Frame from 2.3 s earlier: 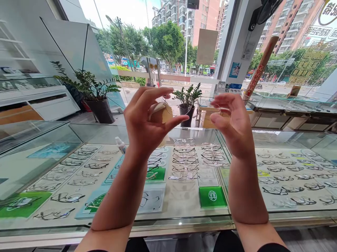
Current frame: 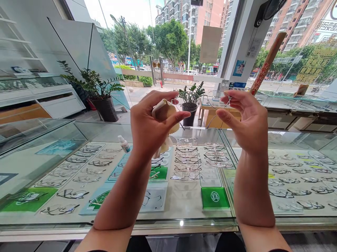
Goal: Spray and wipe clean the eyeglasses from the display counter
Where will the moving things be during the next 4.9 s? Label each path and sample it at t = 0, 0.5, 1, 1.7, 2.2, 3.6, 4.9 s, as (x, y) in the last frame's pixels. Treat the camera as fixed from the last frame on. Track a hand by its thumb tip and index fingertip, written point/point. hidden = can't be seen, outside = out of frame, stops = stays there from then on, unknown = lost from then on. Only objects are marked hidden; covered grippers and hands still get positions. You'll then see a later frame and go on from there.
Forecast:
left hand: (193, 114)/(182, 95) (196, 117)/(183, 98) (198, 117)/(183, 97) (198, 117)/(183, 96) (197, 116)/(181, 96) (187, 108)/(178, 91) (185, 109)/(178, 92)

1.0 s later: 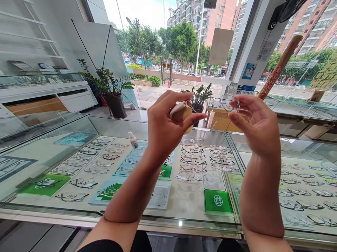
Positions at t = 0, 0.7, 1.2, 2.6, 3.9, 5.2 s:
thin metal-framed eyeglasses: (214, 104) (213, 104) (213, 103) (211, 100) (210, 99) (209, 94)
left hand: (211, 117)/(197, 98) (211, 118)/(197, 96) (210, 117)/(195, 96) (200, 108)/(192, 91) (197, 109)/(191, 92) (198, 105)/(190, 85)
right hand: (227, 115)/(233, 99) (224, 114)/(230, 98) (224, 115)/(230, 98) (223, 113)/(233, 97) (222, 112)/(234, 97) (221, 112)/(234, 93)

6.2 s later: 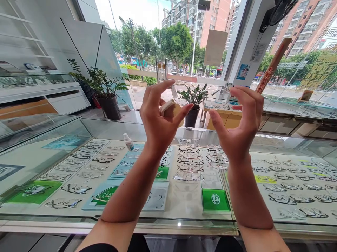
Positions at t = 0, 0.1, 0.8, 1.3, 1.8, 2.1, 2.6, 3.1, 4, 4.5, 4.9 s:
beige cleaning cloth: (170, 111) (170, 111) (173, 113) (176, 114) (175, 116) (175, 120) (181, 121) (183, 122) (184, 147) (208, 138) (196, 175)
thin metal-framed eyeglasses: (202, 91) (202, 91) (205, 96) (206, 98) (203, 97) (201, 98) (206, 112) (206, 119) (195, 103) (213, 137) (222, 160)
left hand: (192, 106)/(176, 84) (193, 108)/(176, 84) (196, 111)/(180, 85) (200, 111)/(180, 85) (199, 111)/(177, 85) (198, 111)/(172, 83) (209, 126)/(192, 96) (211, 128)/(195, 105) (204, 109)/(196, 115) (214, 140)/(209, 146) (221, 164)/(218, 164)
right hand: (214, 111)/(227, 90) (223, 107)/(231, 90) (239, 101)/(230, 99) (243, 101)/(229, 98) (239, 100)/(225, 99) (235, 101)/(222, 101) (225, 110)/(219, 111) (215, 114)/(212, 118) (204, 117)/(196, 115) (253, 141)/(261, 155) (255, 163)/(253, 171)

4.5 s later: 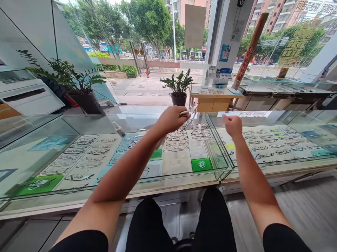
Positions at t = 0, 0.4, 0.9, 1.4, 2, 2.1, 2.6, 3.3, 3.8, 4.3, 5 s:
beige cleaning cloth: (183, 115) (181, 149) hidden hidden (186, 143) (184, 143) (127, 160) (97, 161) stops
thin metal-framed eyeglasses: (190, 115) (202, 135) (203, 142) (199, 146) stops
thin metal-framed eyeglasses with tag: (199, 127) (199, 127) (199, 127) (204, 128) (206, 128) (207, 128) (142, 138) (111, 124) (168, 107) (174, 119) (175, 119)
left hand: (188, 117)/(185, 122) (200, 137)/(199, 138) (201, 143)/(200, 143) (201, 137)/(200, 136) (203, 132)/(201, 132) (203, 131)/(199, 132) (145, 142)/(137, 143) (113, 124)/(106, 127) (169, 110)/(164, 113) (174, 120)/(172, 122) (174, 121)/(174, 123)
right hand: (223, 115)/(228, 125) (230, 134)/(229, 141) (229, 134)/(228, 138) (229, 134)/(228, 139) (230, 134)/(229, 137) (229, 133)/(231, 134) (228, 133)/(234, 131) (228, 133)/(234, 131) (218, 118)/(217, 119) (175, 121)/(177, 124) (186, 116)/(186, 118)

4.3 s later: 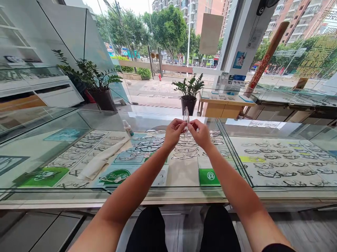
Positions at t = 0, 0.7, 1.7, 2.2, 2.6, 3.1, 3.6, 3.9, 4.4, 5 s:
left hand: (188, 123)/(184, 125) (187, 124)/(186, 126) (194, 130)/(189, 130) (190, 126)/(186, 128) (184, 122)/(180, 124) (184, 123)/(182, 124) (185, 122)/(184, 126) (187, 123)/(185, 126) (189, 125)/(186, 128) (190, 126)/(187, 128)
right hand: (188, 125)/(189, 128) (201, 120)/(200, 122) (194, 125)/(194, 127) (195, 127)/(195, 129) (197, 126)/(197, 130) (199, 125)/(198, 129) (195, 127)/(194, 128) (190, 128)/(188, 128) stops

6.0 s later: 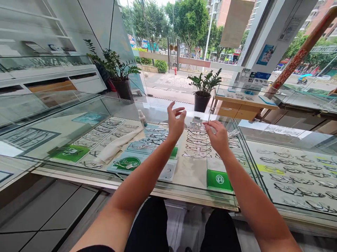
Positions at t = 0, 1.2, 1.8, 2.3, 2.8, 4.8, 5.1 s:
small white spray bottle: (142, 118) (165, 107) (195, 124) (194, 126) (194, 125) hidden (148, 119)
left hand: (186, 111)/(178, 104) (168, 102)/(165, 106) (194, 112)/(199, 124) (196, 115)/(196, 127) (198, 116)/(197, 127) (154, 108)/(145, 103) (141, 128)/(142, 125)
right hand: (206, 125)/(202, 125) (210, 122)/(206, 124) (210, 122)/(206, 125) (207, 126)/(202, 131) (206, 125)/(201, 131) (213, 122)/(206, 126) (214, 122)/(207, 125)

